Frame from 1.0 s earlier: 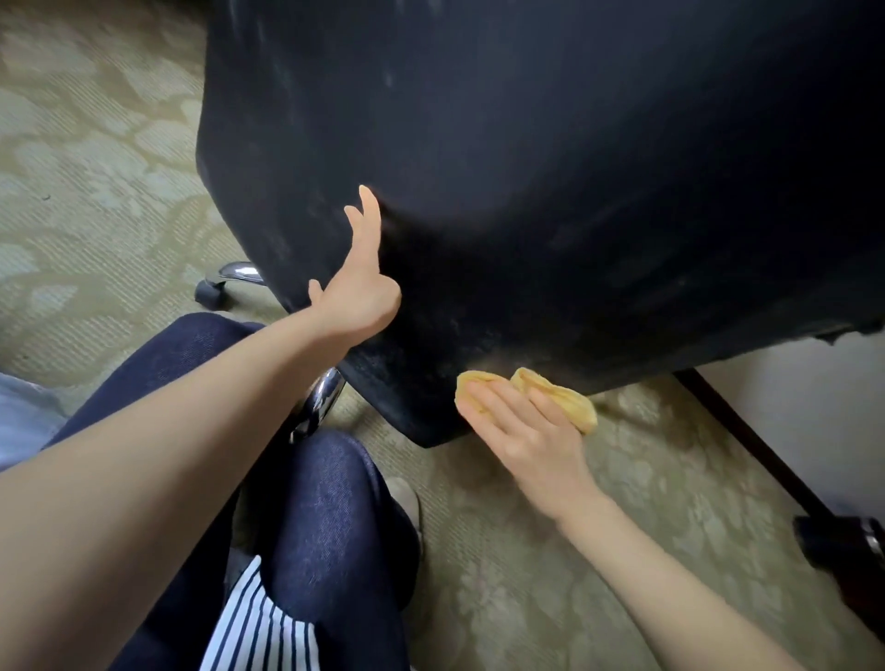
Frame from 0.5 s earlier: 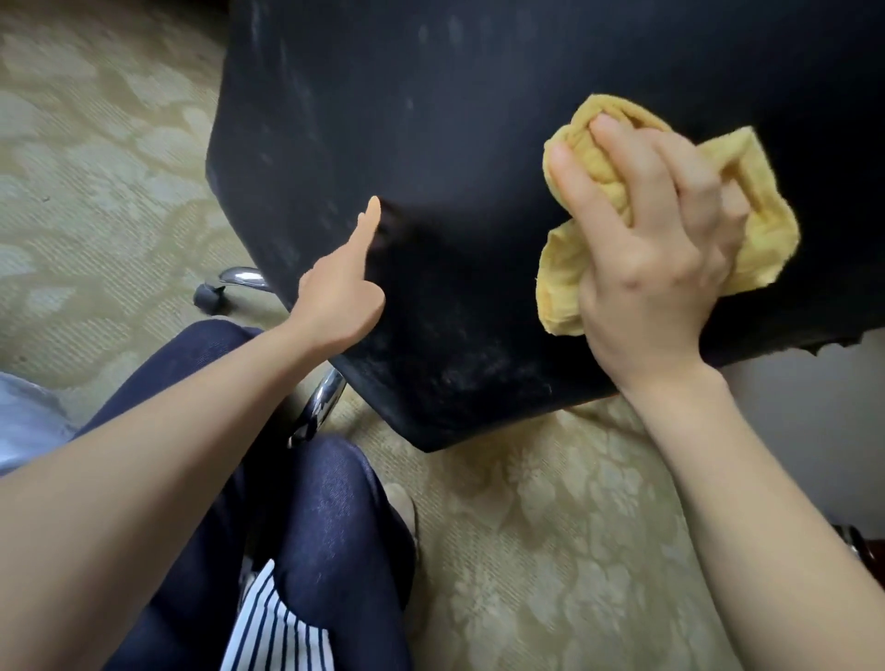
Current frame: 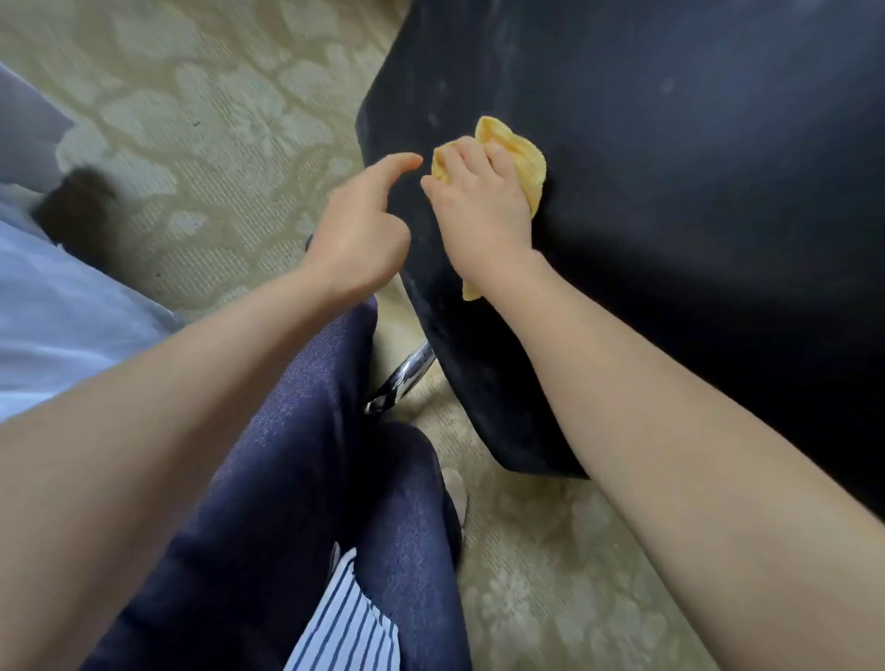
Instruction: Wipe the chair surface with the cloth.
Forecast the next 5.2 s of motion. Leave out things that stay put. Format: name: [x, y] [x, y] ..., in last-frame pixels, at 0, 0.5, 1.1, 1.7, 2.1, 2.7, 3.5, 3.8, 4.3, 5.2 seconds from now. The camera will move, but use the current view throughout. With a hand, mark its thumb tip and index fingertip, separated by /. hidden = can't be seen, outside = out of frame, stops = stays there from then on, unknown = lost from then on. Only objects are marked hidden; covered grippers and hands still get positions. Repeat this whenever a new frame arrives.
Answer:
yellow cloth: [498, 173] [440, 336] [641, 431] hidden hidden hidden hidden hidden hidden outside
black office chair: [636, 221] [636, 221] [636, 221] [636, 221] [636, 221] [646, 241] outside hidden hidden hidden
left hand: [369, 230]/[410, 151] [414, 248]/[452, 171] [461, 303]/[480, 213] [580, 273]/[720, 107] unknown
right hand: [453, 197]/[445, 177] [410, 367]/[398, 342] [602, 436]/[570, 415] unknown

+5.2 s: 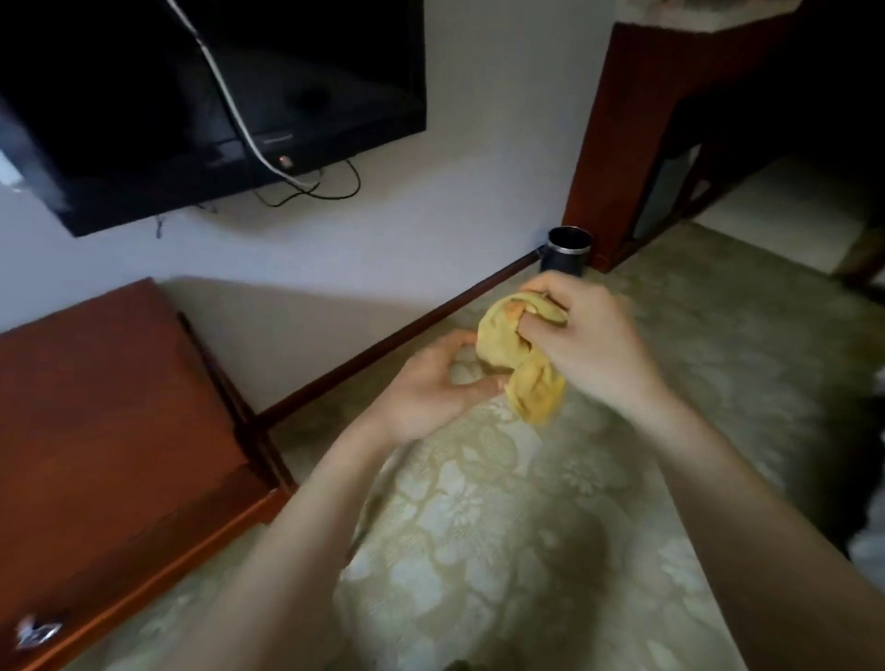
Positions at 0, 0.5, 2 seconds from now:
yellow cloth: [523, 353] [667, 180] [733, 7]
left hand: [514, 378]/[504, 342] [648, 187]/[657, 176] outside
right hand: [517, 314]/[511, 305] [685, 168]/[683, 143] outside

